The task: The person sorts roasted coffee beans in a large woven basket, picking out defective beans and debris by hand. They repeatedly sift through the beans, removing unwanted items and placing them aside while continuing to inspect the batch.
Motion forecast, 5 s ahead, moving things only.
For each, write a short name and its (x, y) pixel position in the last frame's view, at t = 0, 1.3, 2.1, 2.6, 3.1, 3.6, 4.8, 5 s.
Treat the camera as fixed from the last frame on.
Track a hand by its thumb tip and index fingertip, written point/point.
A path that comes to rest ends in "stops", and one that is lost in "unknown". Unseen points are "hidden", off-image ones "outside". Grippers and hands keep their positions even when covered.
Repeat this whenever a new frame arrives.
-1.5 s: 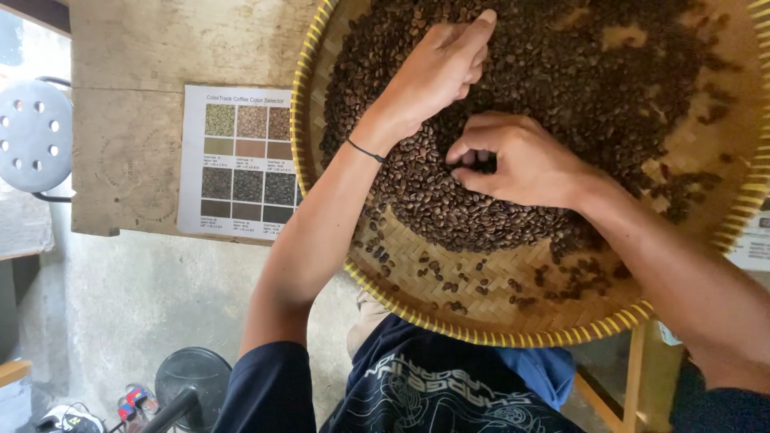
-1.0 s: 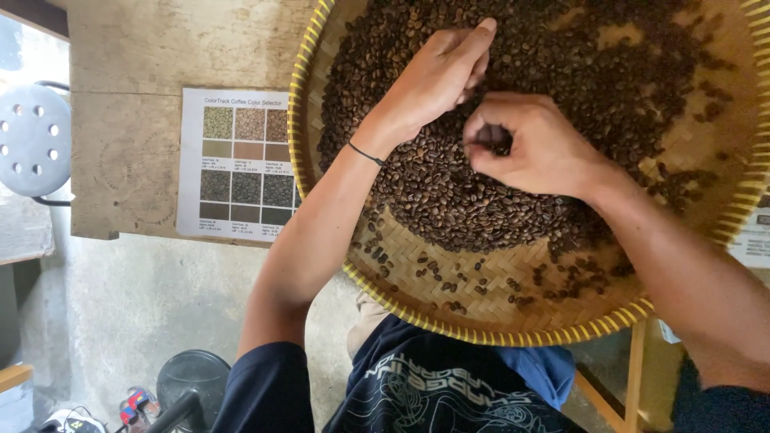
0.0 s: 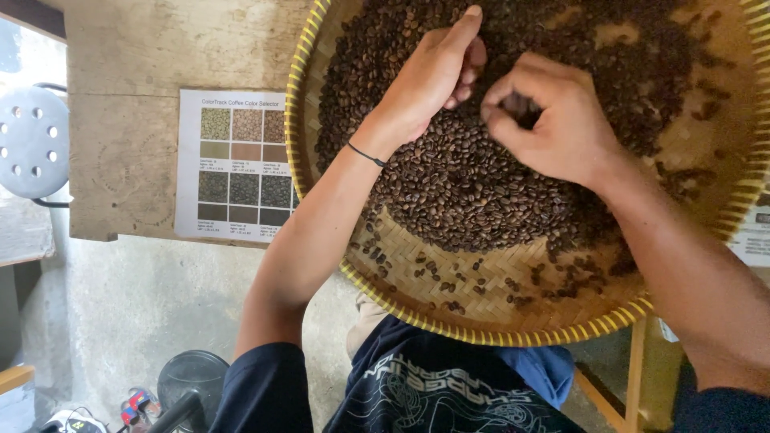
small handful of defective coffee beans: hidden hidden hidden (475, 89) (503, 95) (501, 52) (542, 89) hidden
left hand: (477, 17)/(468, 69) (479, 13)/(456, 74) (456, 91)/(466, 99) (503, 21)/(514, 88) (506, 18)/(553, 70) outside/(542, 11) (498, 6)/outside (529, 12)/outside
right hand: (489, 110)/(487, 109) (492, 94)/(494, 97) (458, 162)/(457, 152) (500, 105)/(504, 94) (518, 78)/(524, 67) (583, 18)/(545, 26) (555, 42)/(529, 75) (512, 88)/(554, 129)

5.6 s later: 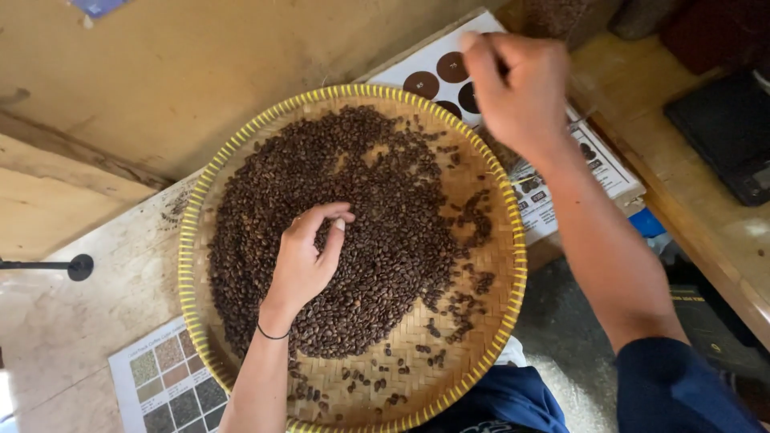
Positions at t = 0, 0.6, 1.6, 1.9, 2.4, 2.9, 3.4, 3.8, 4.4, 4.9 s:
left hand: (341, 223)/(349, 206) (323, 229)/(320, 198) (273, 200)/(255, 174) (266, 195)/(256, 169) (271, 196)/(258, 170) (274, 200)/(260, 173) (284, 200)/(263, 173) (293, 205)/(276, 176) (306, 211)/(304, 184) (317, 218)/(327, 193)
right hand: (465, 38)/(482, 92) (469, 79)/(441, 65) (306, 228)/(294, 184) (313, 273)/(279, 243) (327, 269)/(311, 262) (316, 287)/(329, 267) (334, 242)/(330, 242) (332, 222)/(328, 217) (341, 190)/(338, 184) (342, 168)/(341, 168)

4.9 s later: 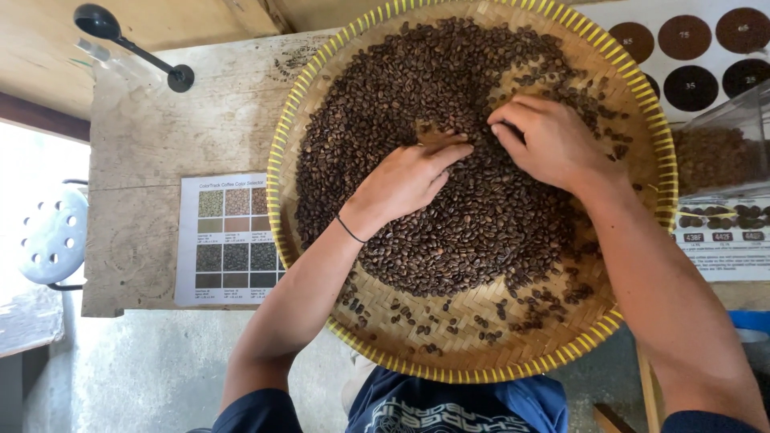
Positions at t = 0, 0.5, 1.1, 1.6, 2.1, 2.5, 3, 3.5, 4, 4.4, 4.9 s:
left hand: (444, 170)/(471, 148) (461, 189)/(493, 178) (486, 214)/(519, 191) (425, 149)/(445, 132) (396, 118)/(403, 105) (395, 115)/(400, 102) (395, 110)/(394, 110) (382, 110)/(373, 117) (400, 126)/(394, 125) (395, 112)/(405, 107) (388, 104)/(401, 119)
right hand: (498, 125)/(492, 123) (498, 125)/(493, 123) (476, 141)/(454, 115) (478, 143)/(475, 134) (501, 135)/(488, 130) (492, 134)/(486, 122) (439, 125)/(431, 114) (414, 136)/(414, 129) (428, 137)/(430, 134) (433, 118)/(440, 122) (441, 108)/(433, 110)

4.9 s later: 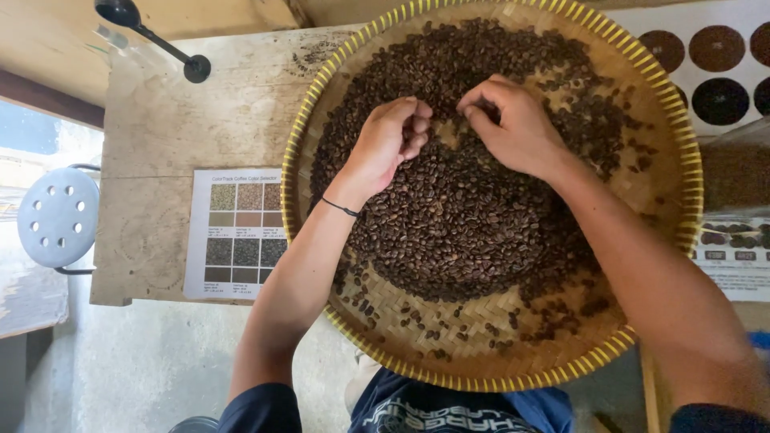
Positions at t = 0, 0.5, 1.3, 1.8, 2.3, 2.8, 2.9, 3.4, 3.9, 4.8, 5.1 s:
small handful of defective coffee beans: hidden hidden (422, 136) (398, 125) (416, 135) hidden hidden hidden hidden hidden hidden
left hand: (415, 102)/(428, 117) (372, 75)/(399, 102) (419, 94)/(451, 109) (402, 90)/(401, 110) (424, 96)/(448, 113) (425, 111)/(433, 131) (422, 122)/(436, 136) (421, 106)/(439, 128) (417, 93)/(419, 127) (404, 167)/(418, 164) (406, 166)/(417, 162)
right hand: (468, 109)/(459, 110) (440, 134)/(431, 119) (445, 126)/(454, 120) (446, 163)/(437, 155) (447, 131)/(443, 131) (438, 165)/(430, 156) (439, 165)/(432, 158) (461, 133)/(462, 125) (457, 134)/(442, 137) (474, 143)/(469, 141) (474, 144)/(469, 142)

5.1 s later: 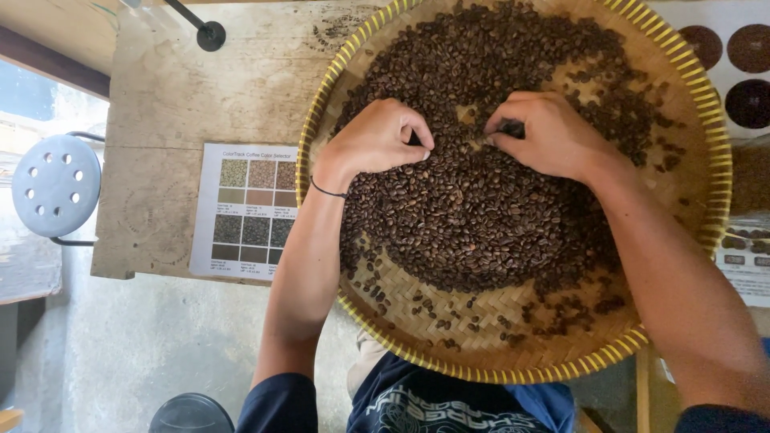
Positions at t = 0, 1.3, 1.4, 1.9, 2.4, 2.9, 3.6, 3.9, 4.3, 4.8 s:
left hand: (422, 151)/(434, 147) (450, 104)/(458, 125) (451, 103)/(455, 122) (449, 85)/(430, 118) (451, 86)/(439, 116) (454, 84)/(449, 129) (448, 78)/(432, 118) (459, 86)/(456, 132) (433, 118)/(429, 142) (425, 96)/(430, 118)
right hand: (494, 133)/(489, 130) (460, 123)/(452, 112) (462, 127)/(453, 119) (458, 188)/(449, 181) (453, 183)/(448, 175) (469, 124)/(457, 111) (448, 193)/(444, 187) (460, 142)/(461, 141) (438, 172)/(431, 161) (432, 169)/(431, 160)

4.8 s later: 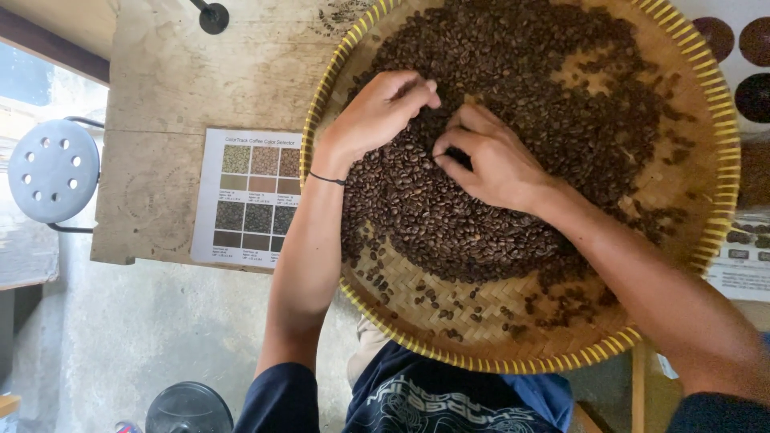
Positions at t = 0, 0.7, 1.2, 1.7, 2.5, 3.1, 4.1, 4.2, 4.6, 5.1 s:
left hand: (434, 86)/(438, 110) (432, 45)/(477, 70) (549, 159)/(552, 63) (497, 90)/(505, 13) (534, 124)/(550, 63) (528, 163)/(541, 121) (467, 135)/(471, 111) stops
right hand: (438, 162)/(438, 153) (528, 67)/(512, 61) (515, 86)/(477, 89) (531, 55)/(531, 97) outside outside (593, 63)/(586, 57) (594, 60)/(589, 54) (593, 57)/(594, 56) (596, 60)/(596, 59)

